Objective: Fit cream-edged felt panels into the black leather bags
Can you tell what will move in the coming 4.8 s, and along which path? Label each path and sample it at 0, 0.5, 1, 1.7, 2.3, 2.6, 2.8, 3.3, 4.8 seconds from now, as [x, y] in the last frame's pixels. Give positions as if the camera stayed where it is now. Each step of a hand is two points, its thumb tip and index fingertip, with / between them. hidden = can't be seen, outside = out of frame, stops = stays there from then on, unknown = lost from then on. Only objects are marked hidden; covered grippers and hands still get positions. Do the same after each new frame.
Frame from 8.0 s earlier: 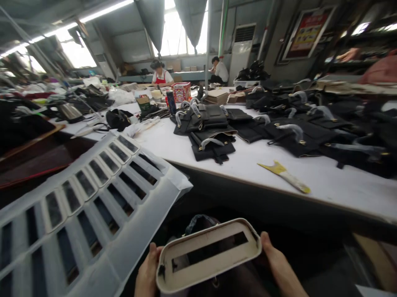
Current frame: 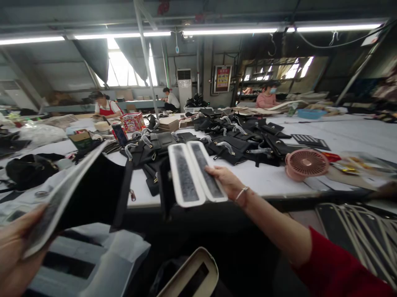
black leather bag with cream rim: [191, 279] [191, 279] [191, 279] [191, 279] [191, 279] outside outside outside outside
cream-edged felt panel with black pocket: hidden hidden hidden [130, 274] [147, 291] [158, 288] outside [161, 296] outside
pair of cream-edged felt panels: [191, 174] [248, 176] [241, 173] [240, 190] [240, 190] [240, 190] [240, 190] [240, 190] hidden
right hand: [201, 171]/[202, 173] [254, 174]/[253, 177] [234, 177]/[232, 174] [153, 287]/[159, 215] outside/[159, 257] [189, 286]/[162, 265] [193, 285]/[162, 273] [191, 282]/[164, 279] outside

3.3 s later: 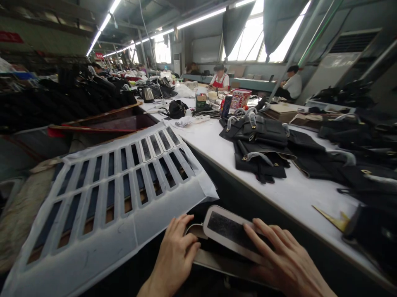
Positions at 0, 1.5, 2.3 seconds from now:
black leather bag with cream rim: [220, 262] [232, 265] hidden
cream-edged felt panel with black pocket: [233, 234] [222, 250] [236, 251]
left hand: [195, 244]/[200, 247] [183, 228]/[196, 226] unknown
right hand: [258, 256]/[245, 229] [232, 259]/[219, 242] [216, 269]/[201, 244]

